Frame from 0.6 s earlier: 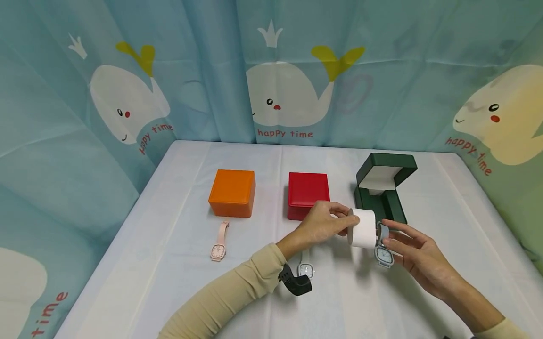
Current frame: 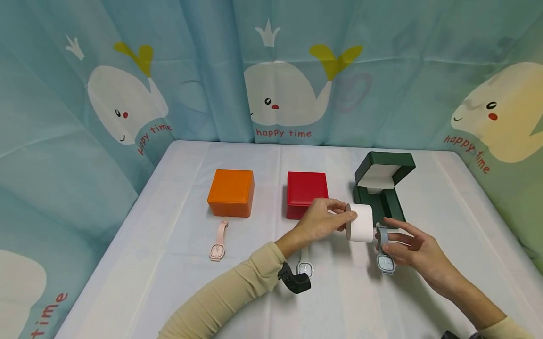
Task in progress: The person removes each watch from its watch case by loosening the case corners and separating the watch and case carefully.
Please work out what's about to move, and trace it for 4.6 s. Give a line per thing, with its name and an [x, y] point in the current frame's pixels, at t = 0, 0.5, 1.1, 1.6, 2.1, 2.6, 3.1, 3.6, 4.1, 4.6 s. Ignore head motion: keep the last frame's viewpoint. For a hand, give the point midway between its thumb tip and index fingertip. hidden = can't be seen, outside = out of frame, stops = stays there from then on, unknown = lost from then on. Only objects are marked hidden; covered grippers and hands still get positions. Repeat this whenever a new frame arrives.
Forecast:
light blue wristwatch: [384, 254] [387, 262] [390, 263] stops
white watch cushion: [360, 222] [361, 224] [365, 220] [373, 214] [379, 208] [385, 204] stops
left hand: [354, 215] [355, 215] [359, 213] [367, 208] [373, 199] [379, 195] [381, 197] [378, 198] [376, 194] [377, 205]
right hand: [383, 235] [386, 243] [389, 247] [388, 248] [388, 244] stops

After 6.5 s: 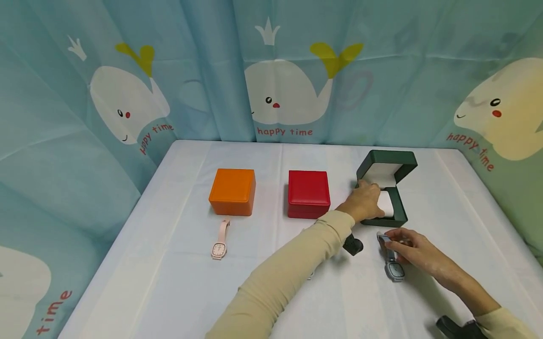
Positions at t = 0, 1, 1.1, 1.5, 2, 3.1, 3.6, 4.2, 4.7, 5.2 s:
left hand: [381, 205] [387, 204] [388, 205] [388, 209] [388, 211] [371, 237] stops
right hand: [387, 241] [394, 237] [395, 234] [411, 215] [417, 161] [386, 154] [386, 154] [387, 162] [388, 169] [385, 173]

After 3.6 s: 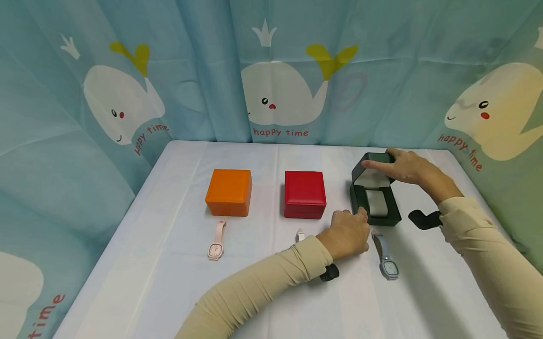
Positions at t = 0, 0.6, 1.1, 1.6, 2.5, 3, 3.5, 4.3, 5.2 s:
left hand: [366, 238] [365, 239] [367, 235] [366, 236] [366, 235] [367, 235] [366, 235] [362, 237] [354, 241]
right hand: [380, 155] [381, 162] [382, 169] [379, 173] [374, 181] [375, 185] [375, 189] [373, 194] [372, 200]

